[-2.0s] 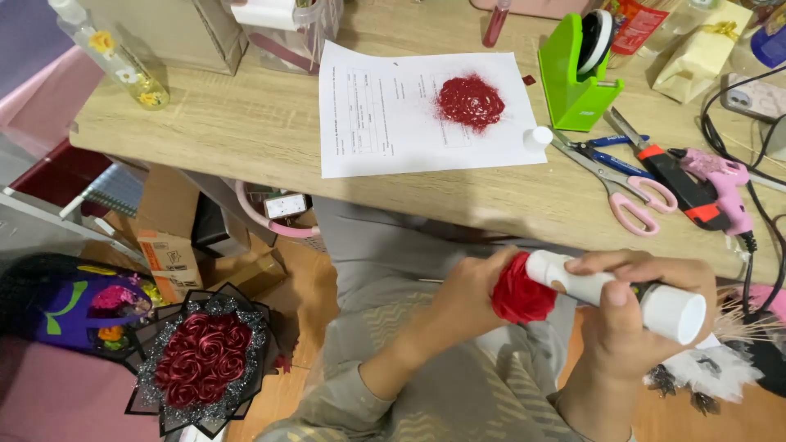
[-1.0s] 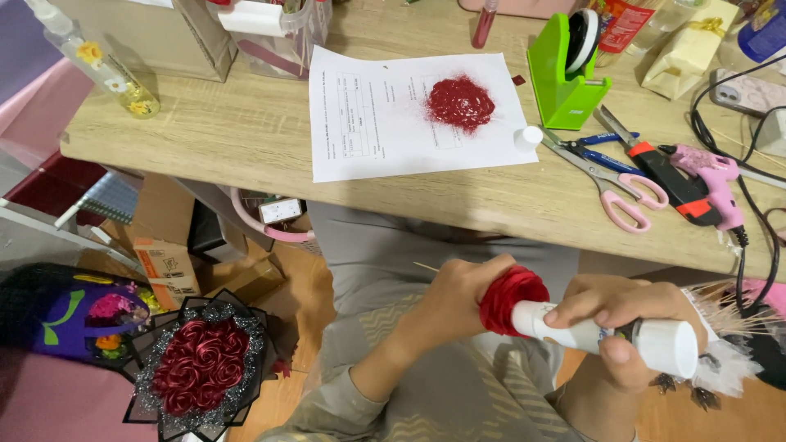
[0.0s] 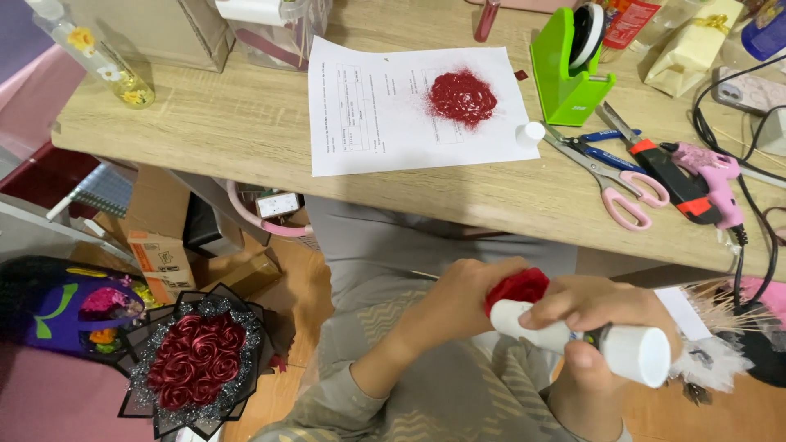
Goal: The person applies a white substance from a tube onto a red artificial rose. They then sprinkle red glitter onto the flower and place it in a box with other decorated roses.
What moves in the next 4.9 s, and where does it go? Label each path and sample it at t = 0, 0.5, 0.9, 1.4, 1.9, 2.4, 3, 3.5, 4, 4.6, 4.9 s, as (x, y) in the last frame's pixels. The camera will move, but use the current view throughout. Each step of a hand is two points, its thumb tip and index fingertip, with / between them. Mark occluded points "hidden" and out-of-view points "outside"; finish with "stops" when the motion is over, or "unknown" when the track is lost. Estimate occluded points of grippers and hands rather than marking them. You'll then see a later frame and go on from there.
red artificial rose on a wooden stick: (515, 291) (520, 308) (507, 300) (520, 303) (511, 289) (496, 261) (502, 261) (501, 267) (499, 274) (503, 293) (511, 302)
white glue tube: (575, 336) (603, 286) (570, 315) (643, 300) (591, 308) (565, 329) (554, 330) (629, 333) (617, 313) (625, 326) (655, 320)
left hand: (527, 311)/(533, 292) (522, 316)/(513, 296) (530, 320)/(528, 286) (537, 326)/(514, 293) (536, 313)/(529, 264) (512, 278)/(505, 256) (506, 279)/(501, 256) (527, 285)/(512, 241) (520, 293)/(506, 250) (528, 309)/(516, 272) (524, 307)/(519, 284)
right hand: (574, 340)/(580, 320) (615, 276)/(627, 266) (570, 310)/(580, 295) (672, 278)/(673, 285) (600, 294)/(606, 297) (561, 325)/(570, 317) (560, 332)/(565, 319) (669, 325)/(662, 317) (633, 298)/(627, 305) (654, 316)/(651, 317) (710, 326)/(698, 305)

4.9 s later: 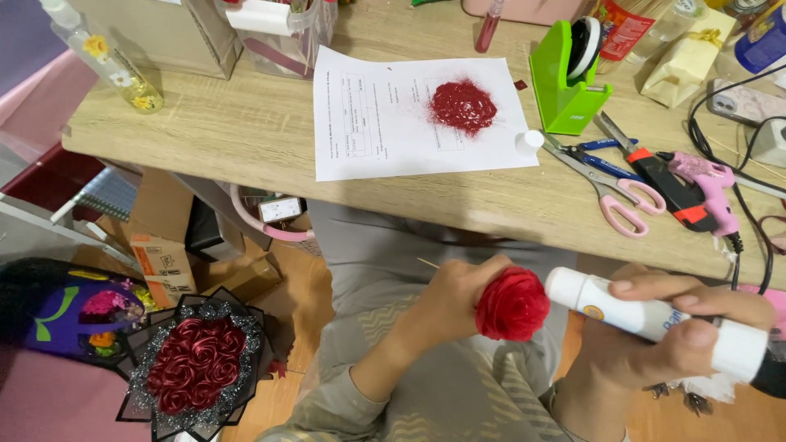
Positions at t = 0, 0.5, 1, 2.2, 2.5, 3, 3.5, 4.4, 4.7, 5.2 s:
white glue tube: (651, 319) (651, 321) (648, 342) (603, 334) (636, 321) (628, 335) (611, 314) (594, 347) (603, 337) (596, 328)
left hand: (524, 309)/(518, 286) (528, 319)/(520, 292) (527, 314)/(521, 287) (513, 298)/(517, 280) (526, 308)/(516, 282) (512, 295)/(512, 276) (530, 316)/(515, 285) (528, 323)/(524, 289) (533, 333)/(520, 290) (532, 339)/(518, 286)
right hand: (703, 324)/(692, 305) (706, 327)/(696, 306) (681, 339)/(673, 328) (602, 327)/(605, 317) (659, 314)/(657, 309) (659, 327)/(654, 317) (620, 296)/(626, 302) (600, 358)/(606, 337) (596, 328)/(604, 323) (584, 321)/(593, 317)

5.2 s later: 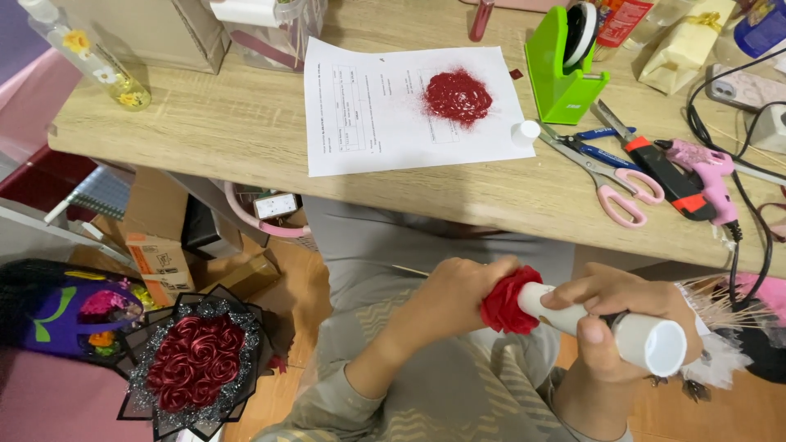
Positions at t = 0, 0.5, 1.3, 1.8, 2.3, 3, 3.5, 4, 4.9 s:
red artificial rose on a wooden stick: (507, 301) (507, 288) (502, 279) (501, 280) (511, 298) (511, 303) (504, 303) (497, 306) (509, 297)
white glue tube: (597, 322) (608, 337) (622, 333) (595, 318) (582, 296) (597, 306) (550, 303) (536, 303) (599, 285)
left hand: (532, 333)/(517, 280) (515, 305)/(522, 267) (518, 300)/(511, 267) (521, 304)/(522, 265) (521, 305)/(509, 282) (530, 313)/(524, 275) (516, 306)/(521, 285) (508, 304)/(501, 292) (526, 315)/(521, 275)
right hand: (584, 315)/(593, 311) (623, 342)/(621, 327) (636, 326)/(634, 321) (615, 330)/(615, 306) (578, 289)/(593, 282) (602, 311)/(610, 296) (531, 297)/(551, 285) (505, 302)/(528, 290) (604, 275)/(612, 267)

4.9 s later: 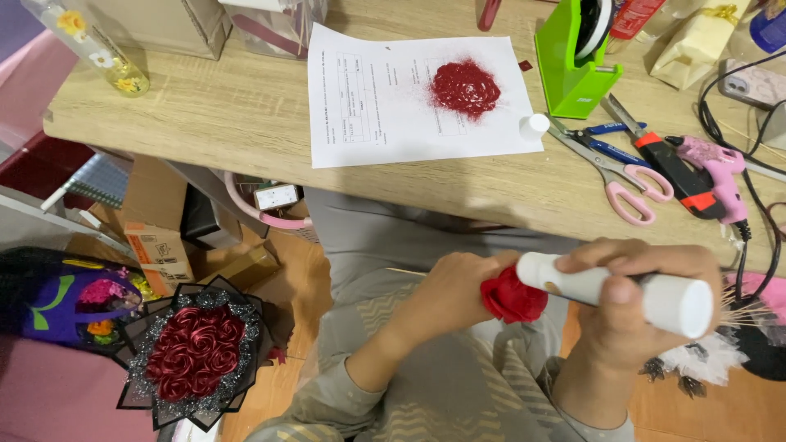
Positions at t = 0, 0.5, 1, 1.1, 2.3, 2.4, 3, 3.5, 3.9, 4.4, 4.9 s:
red artificial rose on a wooden stick: (513, 296) (512, 299) (519, 308) (517, 306) (509, 298) (511, 298) (508, 298) (511, 294) (504, 273) (505, 278) (505, 286)
white glue tube: (610, 289) (618, 281) (614, 285) (617, 286) (581, 286) (586, 282) (593, 307) (617, 278) (599, 341) (637, 299) (617, 327)
left hand: (531, 314)/(525, 274) (530, 326)/(541, 270) (516, 309)/(525, 285) (517, 309)/(527, 281) (518, 304)/(524, 269) (516, 304)/(524, 270) (532, 316)/(512, 275) (507, 295)/(501, 280) (516, 292)/(515, 258) (533, 303)/(531, 278) (512, 312)/(535, 273)
right hand: (617, 280)/(623, 269) (629, 256)/(637, 260) (625, 273)/(633, 263) (625, 273)/(636, 262) (573, 273)/(584, 269) (579, 268)/(589, 265) (594, 306)/(601, 288) (628, 254)/(631, 254) (606, 348)/(605, 326) (659, 290)/(660, 285) (623, 324)/(621, 313)

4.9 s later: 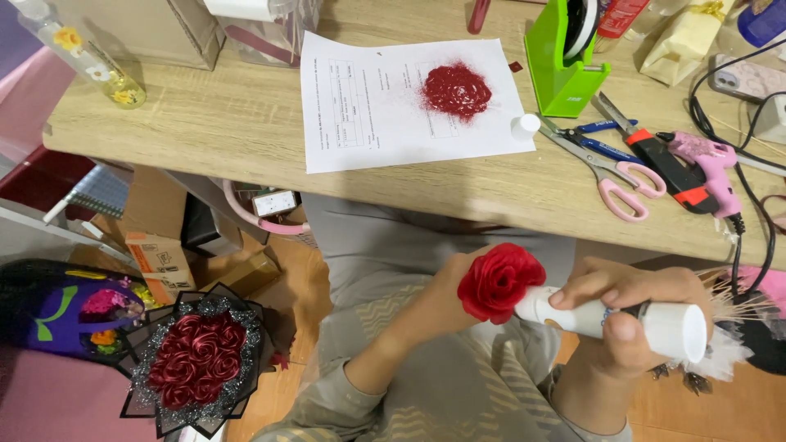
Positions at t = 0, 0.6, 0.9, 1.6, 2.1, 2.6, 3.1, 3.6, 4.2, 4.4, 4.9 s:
red artificial rose on a wooden stick: (500, 282) (505, 298) (499, 286) (498, 283) (508, 287) (506, 284) (502, 282) (503, 283) (498, 283) stops
white glue tube: (608, 319) (644, 291) (628, 307) (612, 307) (631, 305) (634, 313) (615, 322) (609, 327) (587, 332) (562, 343) (562, 339)
left hand: (507, 309)/(528, 269) (518, 320)/(533, 286) (517, 308)/(528, 271) (515, 293)/(506, 258) (514, 286)/(508, 266) (522, 295)/(509, 264) (512, 290)/(503, 266) (509, 292)/(508, 265) (521, 298)/(508, 260) (497, 281)/(492, 259) (499, 281)/(496, 258)
right hand: (613, 316)/(612, 306) (674, 265)/(672, 265) (631, 287)/(641, 292) (616, 291)/(620, 294) (648, 294)/(657, 289) (656, 303)/(656, 293) (622, 320)/(629, 309) (609, 329)/(613, 311) (576, 346)/(594, 324) (555, 359)/(562, 334) (544, 347)/(564, 332)

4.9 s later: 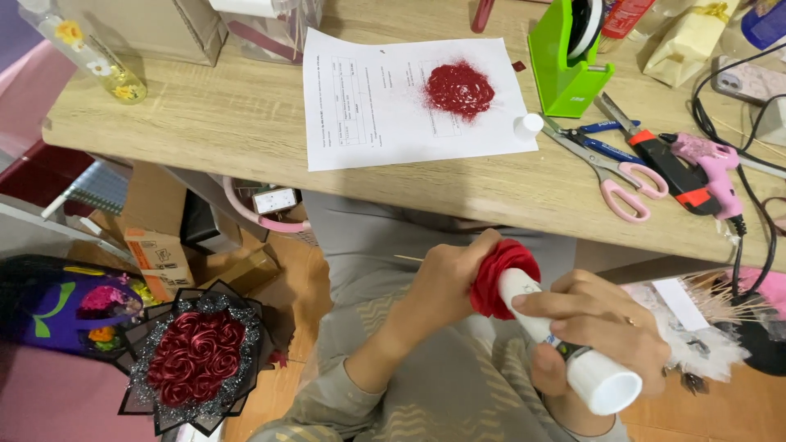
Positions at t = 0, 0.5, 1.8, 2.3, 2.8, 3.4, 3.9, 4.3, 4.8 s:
red artificial rose on a wooden stick: (500, 276) (508, 288) (499, 269) (394, 216) (291, 183) (250, 196) (384, 90) (442, 48) (455, 90)
white glue tube: (565, 336) (568, 340) (590, 319) (599, 205) (345, 108) (274, 89) stops
left hand: (500, 280)/(497, 257) (506, 297)/(515, 279) (505, 284)/(502, 243) (439, 229)/(430, 201) (323, 163)/(316, 158) (281, 172)/(254, 172) (428, 99)/(401, 114) (471, 45)/(450, 84) (474, 68)/(490, 92)
right hand: (545, 344)/(565, 330) (568, 346)/(572, 324) (585, 307)/(595, 300) (652, 206)/(615, 186) (345, 128)/(344, 106) (272, 109)/(281, 83) (457, 115)/(462, 100) (487, 165)/(469, 153) (548, 132)/(531, 118)

